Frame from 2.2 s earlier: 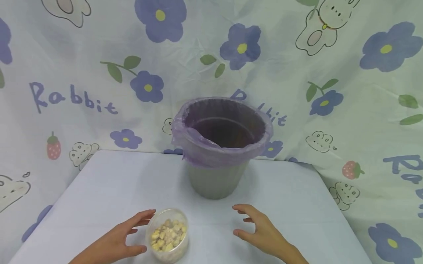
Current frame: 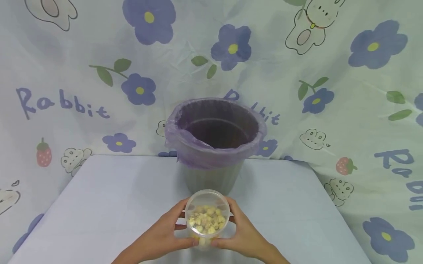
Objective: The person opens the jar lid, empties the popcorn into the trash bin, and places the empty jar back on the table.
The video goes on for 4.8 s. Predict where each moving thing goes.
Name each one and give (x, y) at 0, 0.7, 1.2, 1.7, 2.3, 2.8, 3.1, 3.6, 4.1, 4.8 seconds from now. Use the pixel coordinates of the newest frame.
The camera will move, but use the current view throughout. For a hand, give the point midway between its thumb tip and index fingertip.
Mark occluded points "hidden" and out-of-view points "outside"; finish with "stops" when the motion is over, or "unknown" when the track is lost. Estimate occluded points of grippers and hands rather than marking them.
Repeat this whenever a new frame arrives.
clear plastic jar: (207, 219) (229, 215) (236, 213) (233, 220) (235, 219) (239, 207) (238, 216) (235, 210) (233, 222) (233, 219)
clear round jar lid: (208, 213) (231, 207) (238, 206) (235, 209) (237, 210) (241, 199) (240, 208) (237, 204) (234, 214) (234, 213)
yellow popcorn: (206, 221) (228, 216) (236, 215) (233, 220) (235, 218) (239, 207) (238, 216) (235, 211) (233, 222) (232, 220)
left hand: (191, 219) (214, 213) (218, 207) (224, 208) (226, 209) (231, 202) (225, 205) (224, 205) (222, 212) (219, 211)
right hand: (207, 220) (225, 214) (233, 213) (229, 215) (228, 216) (233, 206) (232, 214) (228, 212) (226, 221) (226, 219)

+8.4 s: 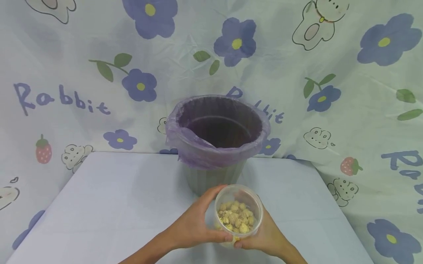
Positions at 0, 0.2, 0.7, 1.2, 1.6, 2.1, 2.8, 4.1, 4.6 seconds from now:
clear plastic jar: (237, 216) (236, 222) (235, 222) (235, 217) (238, 220) (240, 221) (243, 220) (248, 219) (252, 217)
clear round jar lid: (239, 210) (238, 214) (237, 215) (236, 209) (197, 199) (151, 205) (141, 209) (133, 217) (133, 217)
yellow popcorn: (236, 217) (235, 222) (234, 223) (234, 218) (237, 222) (239, 222) (242, 220) (247, 220) (251, 218)
left hand: (223, 211) (220, 211) (223, 215) (222, 208) (184, 199) (141, 200) (128, 206) (125, 183) (151, 123)
right hand: (230, 217) (229, 222) (228, 223) (228, 219) (232, 218) (234, 219) (237, 218) (241, 218) (246, 217)

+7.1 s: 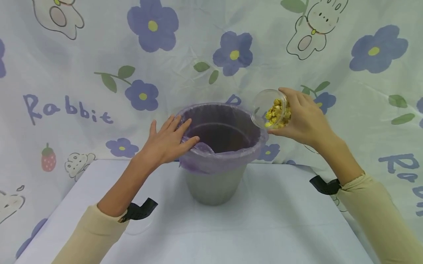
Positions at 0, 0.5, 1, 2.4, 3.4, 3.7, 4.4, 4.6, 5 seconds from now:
clear plastic jar: (272, 111) (267, 109) (263, 111) (263, 113) (262, 114) (260, 115) (259, 114) (258, 112) (260, 110)
yellow popcorn: (278, 114) (272, 113) (263, 117) (263, 118) (262, 118) (260, 118) (257, 118) (256, 118) (251, 124)
right hand: (269, 112) (263, 111) (259, 111) (259, 115) (258, 115) (256, 115) (252, 115) stops

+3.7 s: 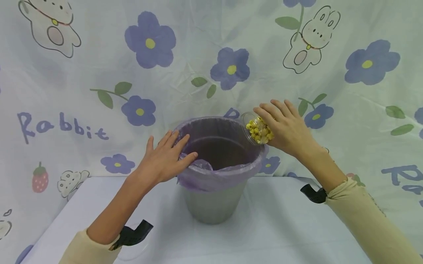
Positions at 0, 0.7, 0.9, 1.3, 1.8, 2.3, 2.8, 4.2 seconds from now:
yellow popcorn: (259, 131) (256, 130) (255, 131) (251, 137) (244, 145) hidden hidden hidden

